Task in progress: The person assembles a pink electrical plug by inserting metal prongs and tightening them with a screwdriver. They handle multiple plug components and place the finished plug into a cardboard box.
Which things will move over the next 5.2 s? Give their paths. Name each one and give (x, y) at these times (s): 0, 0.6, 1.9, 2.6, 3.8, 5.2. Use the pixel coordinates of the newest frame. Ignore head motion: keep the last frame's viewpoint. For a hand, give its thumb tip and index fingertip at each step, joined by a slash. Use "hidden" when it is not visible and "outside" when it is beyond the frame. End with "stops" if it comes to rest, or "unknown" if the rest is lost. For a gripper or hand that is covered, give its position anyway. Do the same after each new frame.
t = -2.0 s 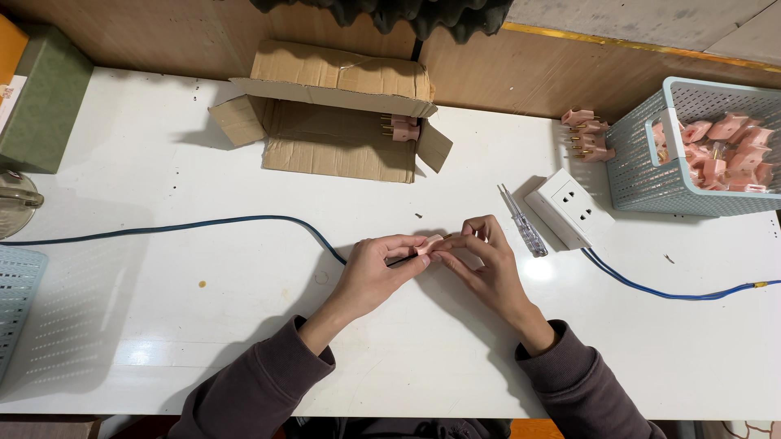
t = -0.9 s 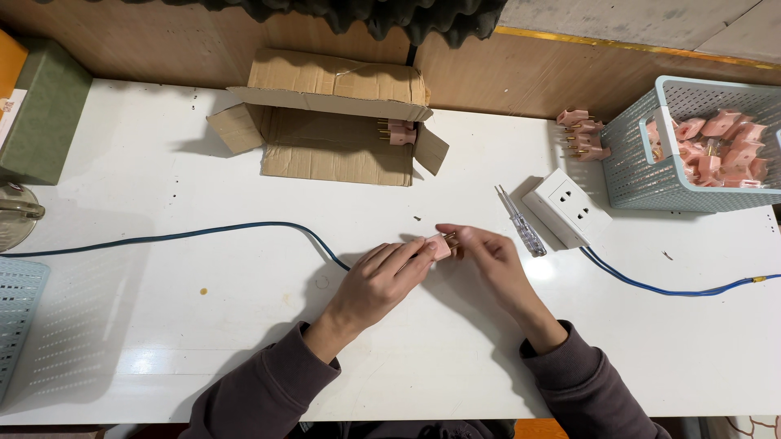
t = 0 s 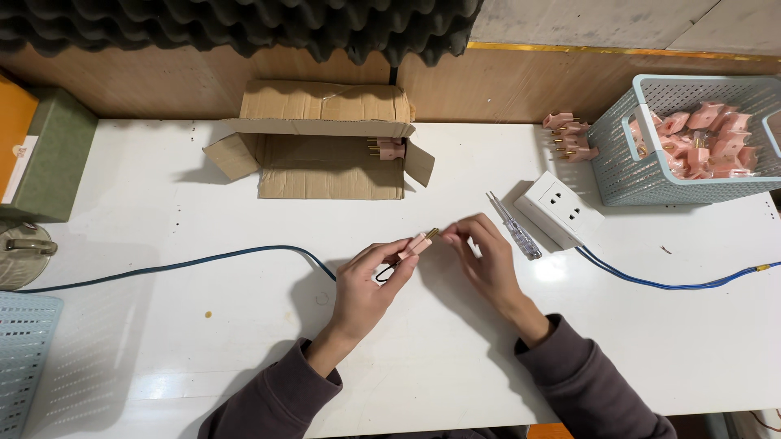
clear-handled screwdriver: (516, 229) (516, 229) (516, 229) (512, 227) (459, 272) (458, 273)
dark blue cable: (207, 259) (222, 258) (218, 269) (219, 275) (225, 275) (234, 269)
left hand: (413, 259)/(408, 241) (426, 260)/(425, 245) (434, 271)/(435, 254) (416, 260)/(415, 251) (413, 258)/(415, 253) (413, 265)/(409, 257)
right hand: (444, 236)/(443, 235) (433, 257)/(436, 255) (435, 259)/(435, 253) (513, 240)/(520, 228) (466, 279)/(465, 272) (460, 285)/(467, 274)

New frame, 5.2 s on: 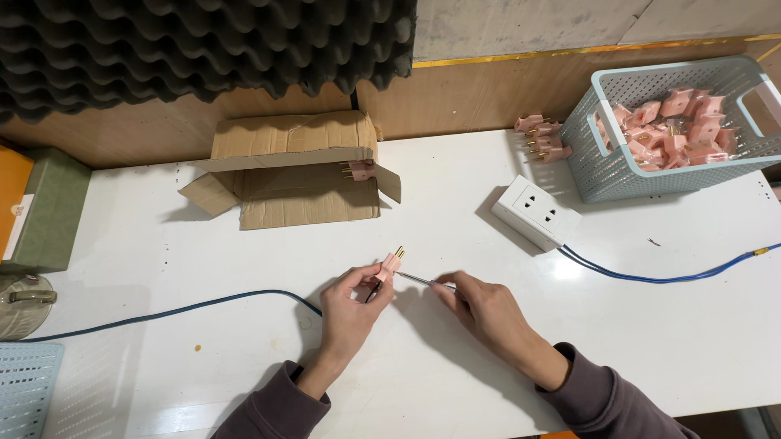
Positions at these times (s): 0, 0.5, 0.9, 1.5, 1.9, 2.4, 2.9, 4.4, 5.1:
pink two-prong plug: (389, 265) (388, 264) (388, 266) (393, 269) (418, 283) (413, 277) (386, 259) stops
clear-handled screwdriver: (436, 285) (433, 285) (431, 290) (435, 288) (457, 270) (446, 258) (439, 276) stops
left hand: (389, 281)/(385, 273) (386, 282)/(380, 274) (388, 277)/(381, 272) (393, 278)/(386, 271) (422, 296)/(418, 281) (417, 293)/(414, 279) (388, 273)/(385, 260) (392, 279)/(385, 270) (388, 278)/(379, 268)
right hand: (437, 297)/(444, 286) (435, 296)/(435, 285) (437, 305)/(442, 295) (434, 296)/(444, 289) (426, 290)/(428, 265) (430, 274)/(427, 255) (447, 282)/(440, 272) (448, 282)/(443, 277) (446, 291)/(450, 285)

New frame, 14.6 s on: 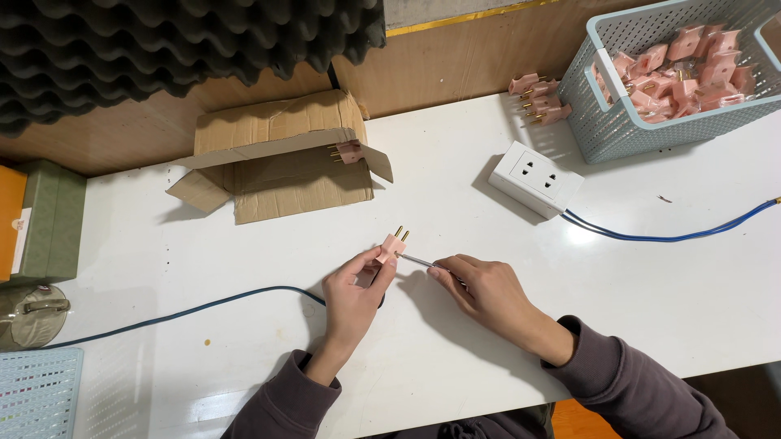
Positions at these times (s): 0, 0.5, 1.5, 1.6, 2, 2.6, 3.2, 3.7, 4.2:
pink two-prong plug: (392, 246) (415, 262) (382, 238) (384, 238) (389, 239) (390, 241) stops
clear-handled screwdriver: (437, 267) (444, 251) (435, 264) stops
left hand: (391, 261)/(383, 249) (418, 277)/(418, 264) (377, 249)/(379, 241) (380, 250)/(381, 242) (387, 252)/(385, 244) (386, 253)/(382, 245) (388, 258)/(382, 247) stops

